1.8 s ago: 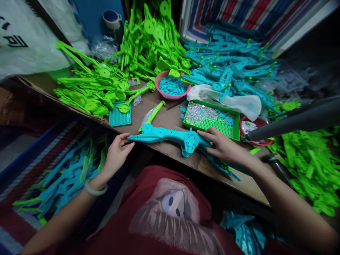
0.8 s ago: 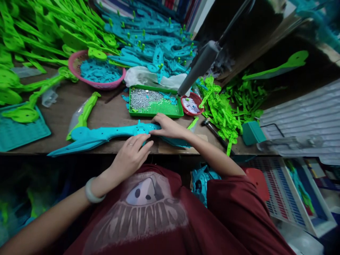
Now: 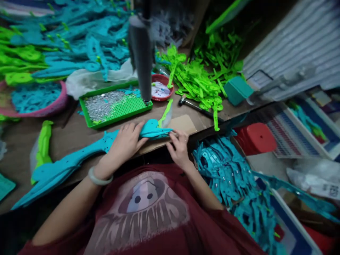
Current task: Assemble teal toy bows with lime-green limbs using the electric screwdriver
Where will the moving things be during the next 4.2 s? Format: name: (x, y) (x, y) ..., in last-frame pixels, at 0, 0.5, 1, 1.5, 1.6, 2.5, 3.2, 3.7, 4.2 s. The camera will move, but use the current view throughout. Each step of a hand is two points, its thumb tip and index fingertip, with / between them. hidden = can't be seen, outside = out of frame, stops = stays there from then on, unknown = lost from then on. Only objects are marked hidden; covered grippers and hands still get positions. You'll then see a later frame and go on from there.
teal toy bow with lime-green limbs: (109, 143) (111, 142) (112, 143) (111, 152) (113, 154) (117, 155) (108, 155) (112, 152) (117, 148)
gray hanging electric screwdriver: (142, 57) (142, 57) (142, 57) (142, 57) (142, 57) (130, 37) (154, 66) (158, 66) (160, 65)
left hand: (147, 137)/(145, 121) (149, 140)/(145, 123) (151, 141)/(155, 128) (154, 147)/(158, 138) (154, 146)/(158, 138) (163, 149)/(165, 141) (153, 151)/(158, 140) (152, 155)/(161, 144) (117, 166)/(127, 155)
right hand: (168, 140)/(166, 134) (157, 138)/(154, 140) (186, 137)/(184, 134) (168, 111)/(163, 111) (174, 128)/(165, 122) (130, 68)/(126, 57) (133, 77)/(138, 71) (134, 77)/(140, 71) (134, 73)/(139, 68)

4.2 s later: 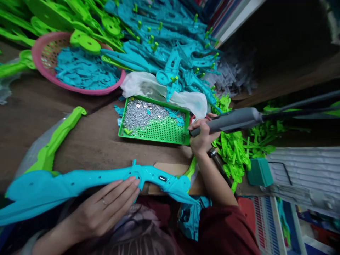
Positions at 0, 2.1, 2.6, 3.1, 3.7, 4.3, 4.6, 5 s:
teal toy bow with lime-green limbs: (132, 175) (153, 175) (140, 180) (125, 201) (128, 196) (121, 192) (133, 189) (145, 182)
gray hanging electric screwdriver: (228, 122) (232, 168) (223, 124) stops
left hand: (122, 205)/(139, 192) (132, 212)/(140, 204) (21, 223)/(51, 205) (51, 251)/(31, 247) (48, 253)/(60, 232) (56, 248)/(73, 216) (79, 224)/(73, 216) (71, 220)/(68, 213)
right hand: (206, 119)/(212, 116) (153, 184)/(149, 166) (53, 224)/(59, 183) outside/(26, 188) (23, 184)/(48, 177) (35, 170)/(59, 155) (55, 150)/(74, 132) (85, 227)/(67, 193)

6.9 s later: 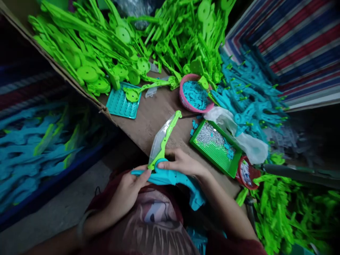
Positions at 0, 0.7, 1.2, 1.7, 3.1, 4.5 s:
teal toy bow with lime-green limbs: (192, 190) (196, 180) (196, 180) (197, 174) (183, 166) (189, 170)
gray hanging electric screwdriver: (303, 175) (303, 175) (293, 189) (296, 187) (297, 182) (273, 176)
left hand: (150, 169)/(156, 166) (155, 167)/(148, 175) (240, 147)/(234, 149) (222, 200)/(228, 205) (220, 194)/(210, 191) (213, 206)/(225, 205)
right hand: (158, 169)/(158, 165) (310, 213)/(336, 211) (295, 195)/(275, 172) (293, 188)/(276, 178) (286, 184)/(272, 173) (195, 219)/(199, 209)

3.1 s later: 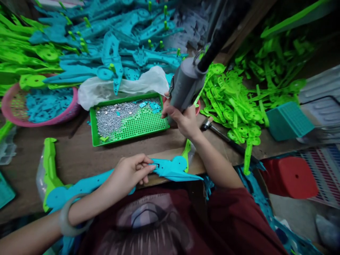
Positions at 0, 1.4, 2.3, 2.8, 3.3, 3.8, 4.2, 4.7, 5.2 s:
teal toy bow with lime-green limbs: (109, 178) (124, 173) (118, 181) (122, 181) (128, 184) (123, 184) (121, 189) (109, 194) (106, 184)
gray hanging electric screwdriver: (184, 86) (160, 108) stops
left hand: (155, 166)/(152, 169) (166, 176)/(176, 163) (152, 202)/(168, 194) (157, 181)/(167, 178) (150, 194)/(157, 182) (150, 193)/(161, 185) (159, 200)/(160, 186) (164, 200)/(163, 196) (165, 190)/(169, 187)
right hand: (165, 107)/(165, 101) (170, 195)/(165, 185) (189, 173)/(179, 164) (190, 188)/(183, 182) (186, 223)/(183, 207) (180, 222)/(179, 217) (183, 190)/(174, 182) (168, 190)/(173, 182) unknown

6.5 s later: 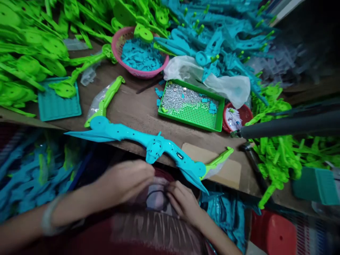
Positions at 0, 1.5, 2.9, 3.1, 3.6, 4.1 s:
left hand: (143, 171)/(152, 167) (144, 144)/(137, 144) (146, 168)/(145, 158) (146, 167)/(145, 153) (144, 165)/(143, 153) (143, 164)/(140, 149)
right hand: (169, 192)/(165, 187) (160, 169)/(160, 159) (152, 165)/(153, 142) (153, 165)/(153, 142) (151, 164)/(153, 143) (149, 164)/(155, 150)

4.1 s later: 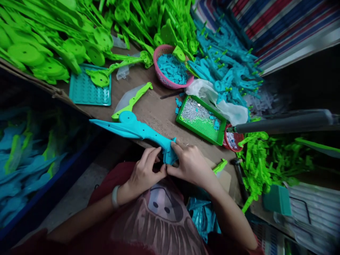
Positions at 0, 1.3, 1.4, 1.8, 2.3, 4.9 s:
teal toy bow with lime-green limbs: (168, 149) (169, 149) (168, 149) (168, 149) (176, 151) (181, 151)
left hand: (161, 162)/(163, 148) (162, 162)/(163, 149) (162, 162)/(163, 148) (156, 161)/(163, 152) (159, 158)/(167, 153) (169, 168)/(168, 169)
right hand: (168, 163)/(172, 151) (166, 163)/(172, 151) (166, 163)/(171, 151) (167, 163)/(170, 149) (271, 137)/(287, 128) (184, 170)/(191, 146)

